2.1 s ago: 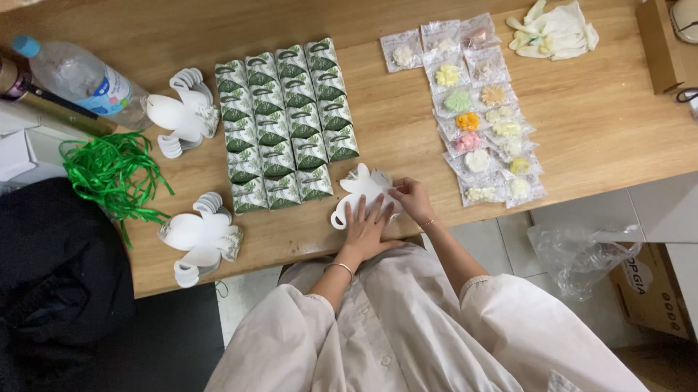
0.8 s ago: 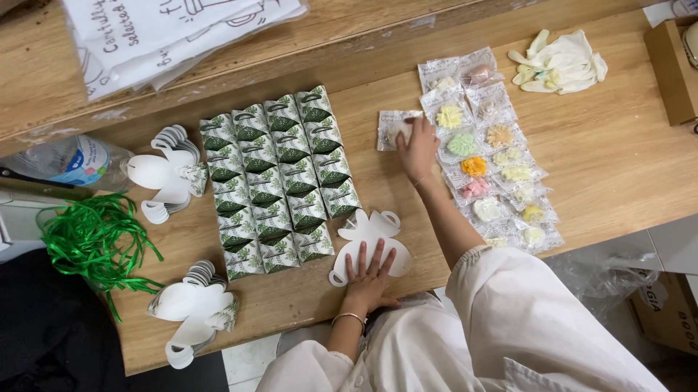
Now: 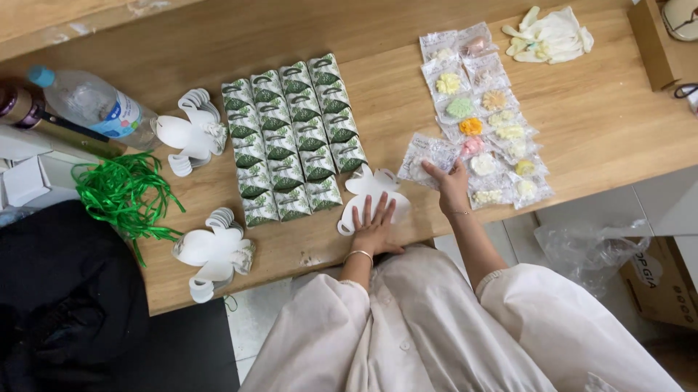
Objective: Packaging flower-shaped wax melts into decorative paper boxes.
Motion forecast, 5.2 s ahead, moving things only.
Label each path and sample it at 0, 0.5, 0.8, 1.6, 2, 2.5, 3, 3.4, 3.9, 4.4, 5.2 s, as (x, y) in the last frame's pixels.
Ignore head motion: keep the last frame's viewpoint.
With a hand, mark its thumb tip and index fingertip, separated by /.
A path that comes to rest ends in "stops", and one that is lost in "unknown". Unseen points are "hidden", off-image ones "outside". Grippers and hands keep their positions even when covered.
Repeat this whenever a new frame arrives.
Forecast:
white flower wax melt in clear packet: (428, 160) (411, 197) (387, 222) (382, 227) (389, 226) (387, 229) (399, 233) (403, 233) (404, 236) (398, 236) (379, 190)
left hand: (401, 256)/(392, 199) (397, 212)/(364, 174) (381, 213)/(370, 204) (376, 216)/(361, 196) (394, 244)/(384, 202) (388, 243)/(380, 211) (393, 249)/(389, 203) (395, 240)/(394, 213) (389, 238)/(394, 221) (390, 242)/(388, 212) (357, 208)/(337, 204)
right hand: (426, 164)/(435, 152) (410, 207)/(412, 187) (396, 218)/(407, 177) (396, 214)/(394, 213) (403, 209)/(405, 198) (403, 204)/(408, 184) (401, 218)/(398, 216) (401, 211)/(396, 210) (398, 217)/(392, 217) (397, 219)/(385, 219) (382, 186)/(381, 185)

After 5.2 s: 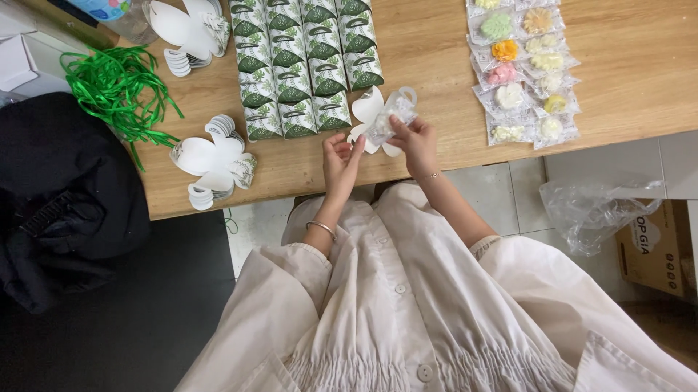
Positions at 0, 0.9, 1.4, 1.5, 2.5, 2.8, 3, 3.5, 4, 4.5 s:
green and white leaf-print paper box: (376, 120) (377, 131) (376, 126) (378, 122) (375, 141) (373, 139) (373, 139) (374, 145) (379, 144) (384, 146)
white flower wax melt in clear packet: (389, 120) (382, 134) (381, 128) (381, 128) hidden hidden hidden hidden hidden hidden
left hand: (363, 140)/(342, 135) (387, 187)/(386, 166) (373, 157)/(385, 144) (388, 159)/(385, 148) (391, 160)/(387, 147) (393, 154)/(381, 143) (393, 154)/(379, 145) (359, 155)/(352, 122) (380, 150)/(373, 126) (387, 146)/(384, 129)
right hand: (393, 118)/(392, 117) (380, 133)/(390, 120) (385, 135)/(394, 119) (385, 134)/(399, 117) (387, 140)/(385, 137) (386, 143)/(385, 139) (384, 145)/(385, 140) (386, 142)/(388, 139) (386, 139)/(386, 136) (390, 140)/(391, 133)

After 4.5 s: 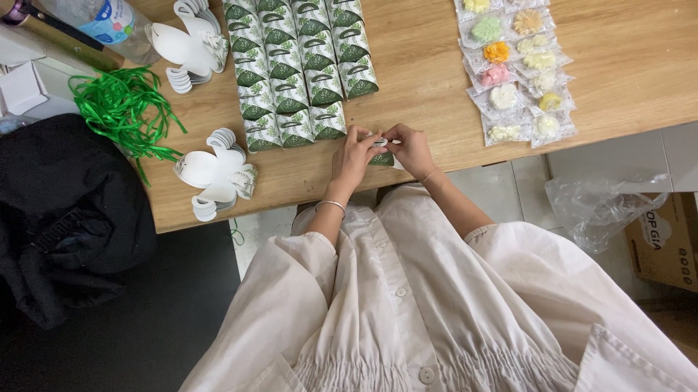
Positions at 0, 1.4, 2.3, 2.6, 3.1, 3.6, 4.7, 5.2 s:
green and white leaf-print paper box: (381, 150) (381, 149) (370, 108) (375, 104) (380, 131) (364, 112) (364, 119) (364, 119)
green and white leaf-print paper box: (215, 174) (215, 174) (215, 174) (215, 174) (215, 174) (215, 174) (213, 176) (195, 191)
left hand: (384, 150)/(380, 133) (379, 151)/(370, 138) (357, 114)/(357, 96) (372, 116)/(355, 81) (356, 132)/(372, 125) (251, 202)/(250, 195) (207, 205)/(208, 198) (159, 185)/(159, 179)
right hand: (387, 144)/(387, 136) (386, 157)/(391, 135) (391, 127)/(395, 110) (385, 127)/(389, 117) (379, 155)/(384, 103) (362, 127)/(371, 93) (388, 138)/(389, 115) (365, 161)/(366, 145)

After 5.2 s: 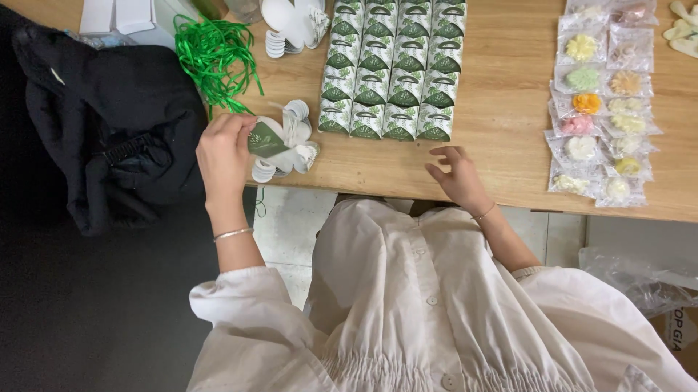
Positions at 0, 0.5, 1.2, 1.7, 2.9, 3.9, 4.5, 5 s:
green and white leaf-print paper box: (277, 142) (448, 124) (518, 157) (481, 173) (477, 177) (492, 174) stops
yellow flower wax melt in clear packet: (580, 47) (580, 47) (580, 47) (580, 47) (582, 51) (554, 106) (550, 100) (532, 111)
left hand: (248, 125)/(250, 120) (446, 208)/(456, 194) (474, 180)/(468, 131) (452, 182)/(443, 152) (455, 183)/(448, 170) (491, 118)/(480, 75) (535, 109)/(515, 25) (503, 144)/(513, 77)
right hand: (428, 167)/(433, 152) (451, 145)/(442, 135) (514, 183)/(508, 175) (573, 156)/(575, 145) (553, 69)/(597, 50) (527, 128)/(529, 114) (542, 94)/(589, 52) (550, 100)/(569, 75)

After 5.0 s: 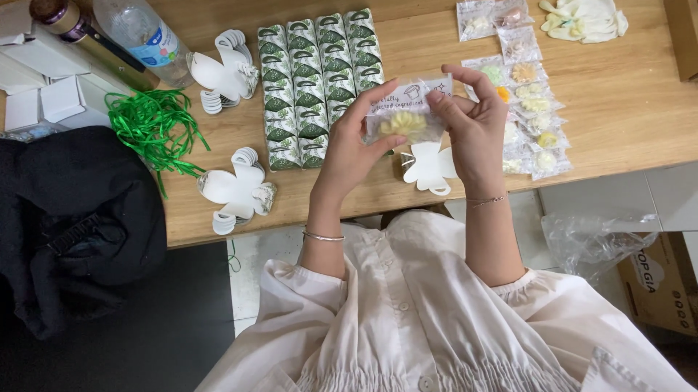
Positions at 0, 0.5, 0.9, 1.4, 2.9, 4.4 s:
green and white leaf-print paper box: (429, 166) (429, 166) (429, 166) (429, 166) (380, 115) (371, 91)
yellow flower wax melt in clear packet: (407, 113) (410, 125) (416, 126) (432, 119) (400, 114) (369, 83)
left hand: (409, 143)/(396, 84) (405, 140)/(393, 119) (406, 132)/(398, 116) (424, 124)/(411, 111) (357, 93)/(373, 100) (371, 97)/(339, 69)
right hand: (436, 95)/(445, 70) (444, 108)/(438, 98) (433, 156)/(443, 79) (445, 129)/(451, 103) (397, 112)/(401, 98) (388, 97)/(391, 73)

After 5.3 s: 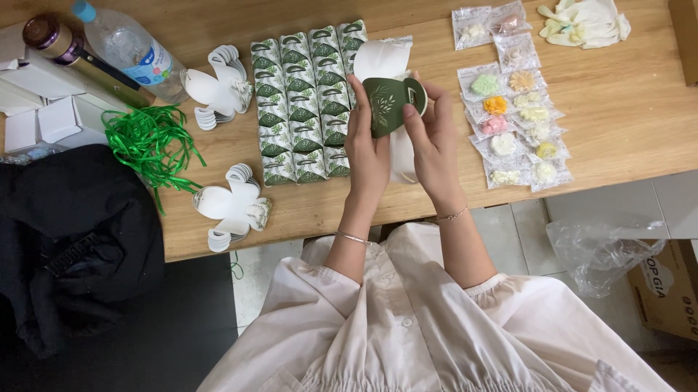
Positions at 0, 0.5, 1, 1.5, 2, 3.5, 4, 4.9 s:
green and white leaf-print paper box: (389, 106) (393, 117) (400, 124) (400, 126) (398, 105) (392, 113) (381, 108) (374, 111)
left hand: (381, 125)/(349, 76) (377, 114)/(323, 73) (394, 133)/(392, 106) (396, 122)/(392, 117) (387, 114)/(383, 111) (384, 117)/(350, 82) (392, 115)/(339, 77) (384, 112)/(337, 85)
right hand: (407, 110)/(415, 83) (419, 105)/(418, 100) (412, 115)/(411, 101) (408, 120)/(408, 104) (406, 107)/(407, 107) (438, 108)/(455, 66) (408, 114)/(413, 79) (400, 120)/(402, 102)

